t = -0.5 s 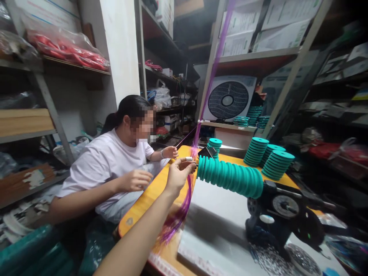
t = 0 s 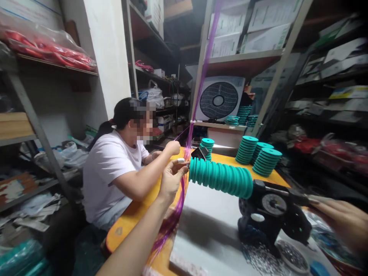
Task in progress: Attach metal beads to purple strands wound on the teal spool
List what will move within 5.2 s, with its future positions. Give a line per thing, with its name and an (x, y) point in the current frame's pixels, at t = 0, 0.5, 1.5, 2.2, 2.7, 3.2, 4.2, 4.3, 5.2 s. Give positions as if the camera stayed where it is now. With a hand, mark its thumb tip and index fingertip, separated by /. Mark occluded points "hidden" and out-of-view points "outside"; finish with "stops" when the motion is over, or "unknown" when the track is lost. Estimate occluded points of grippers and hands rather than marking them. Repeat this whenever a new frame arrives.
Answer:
black winder crank handle: (305, 215) (309, 201) (310, 239) (353, 262) (356, 261) (356, 263) (331, 250) stops
left hand: (189, 166)/(184, 161) (188, 166)/(184, 161) (194, 162)/(190, 158) (193, 161)/(187, 151) (229, 198)/(239, 164) (228, 191)/(235, 164) (183, 154)/(181, 146) (186, 155)/(183, 152) (189, 165)/(186, 156)

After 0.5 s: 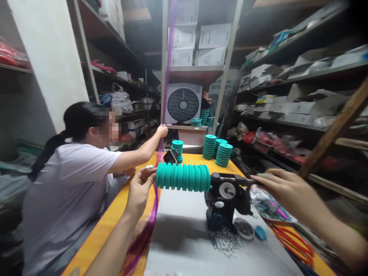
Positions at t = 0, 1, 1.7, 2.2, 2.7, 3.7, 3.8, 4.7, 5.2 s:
black winder crank handle: (248, 182) (253, 212) (274, 220) (274, 219) (275, 221) (261, 218) stops
left hand: (156, 173)/(152, 168) (161, 167)/(158, 164) (160, 167)/(154, 157) (194, 196)/(199, 163) (194, 189)/(197, 163) (148, 162)/(147, 153) (152, 162)/(151, 159) (157, 172)/(153, 163) (157, 171)/(153, 160)
right hand: (261, 188)/(252, 182) (251, 206)/(248, 206) (276, 205)/(271, 212) (277, 199)/(266, 208) (278, 200)/(266, 209) (260, 254)/(257, 246) (258, 245)/(253, 231) (160, 167)/(156, 166) (157, 170)/(151, 174)

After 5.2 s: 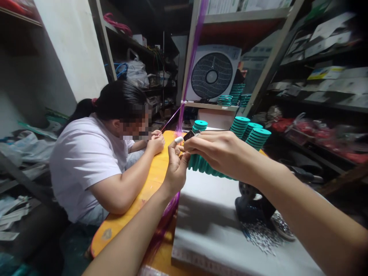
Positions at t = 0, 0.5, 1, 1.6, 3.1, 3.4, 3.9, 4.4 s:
stack of teal spools: (214, 164) (224, 161) (221, 161) (222, 161) (218, 161) (218, 161) (223, 161) (223, 160)
left hand: (189, 151)/(182, 138) (190, 157)/(179, 142) (190, 158)/(181, 144) (189, 159)/(181, 146) (193, 157)/(181, 144) (193, 157)/(179, 142) (192, 158)/(181, 144) (193, 158)/(182, 145)
right hand: (195, 151)/(186, 154) (276, 219)/(262, 209) (278, 252)/(272, 250) (286, 258)/(277, 253) (208, 151)/(203, 155) (226, 162)/(220, 150) (265, 253)/(263, 254) (252, 236)/(242, 235)

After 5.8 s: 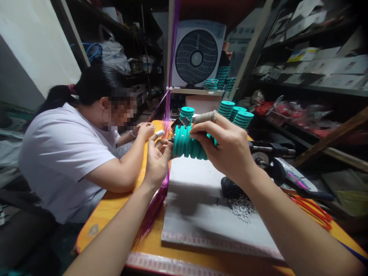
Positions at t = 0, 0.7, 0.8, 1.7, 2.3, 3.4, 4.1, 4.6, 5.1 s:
stack of teal spools: (198, 144) (207, 144) (207, 143) (207, 144) stops
right hand: (197, 131)/(191, 135) (231, 202)/(226, 206) (237, 207)/(229, 209) (230, 203)/(214, 196) (255, 191)/(245, 186) (229, 202)/(223, 202) (245, 201)/(241, 199) (233, 212)/(232, 214) (222, 154)/(216, 154)

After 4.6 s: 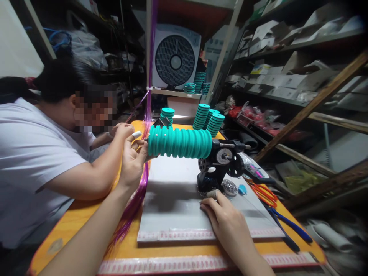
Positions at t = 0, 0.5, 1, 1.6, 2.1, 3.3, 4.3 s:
stack of teal spools: (180, 143) (178, 142) (174, 143) (173, 143) (180, 143) (177, 143) (176, 143)
right hand: (205, 204)/(205, 206) (190, 152)/(184, 151) (180, 133)/(177, 139) (181, 139)/(172, 146) (209, 177)/(199, 169) (183, 132)/(181, 133) (181, 138)/(178, 142)

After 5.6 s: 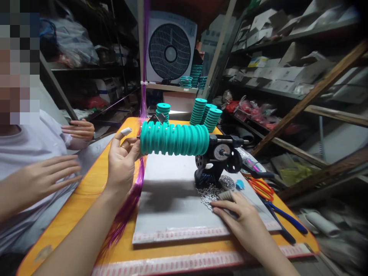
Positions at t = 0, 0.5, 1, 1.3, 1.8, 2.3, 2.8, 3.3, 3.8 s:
right hand: (216, 207)/(211, 206) (214, 210)/(209, 210) (193, 139)/(190, 139) (187, 127)/(185, 131) (185, 128)/(183, 132) (182, 132)/(179, 133) (212, 211)/(209, 207) (209, 205)/(206, 206) (212, 207)/(207, 205)

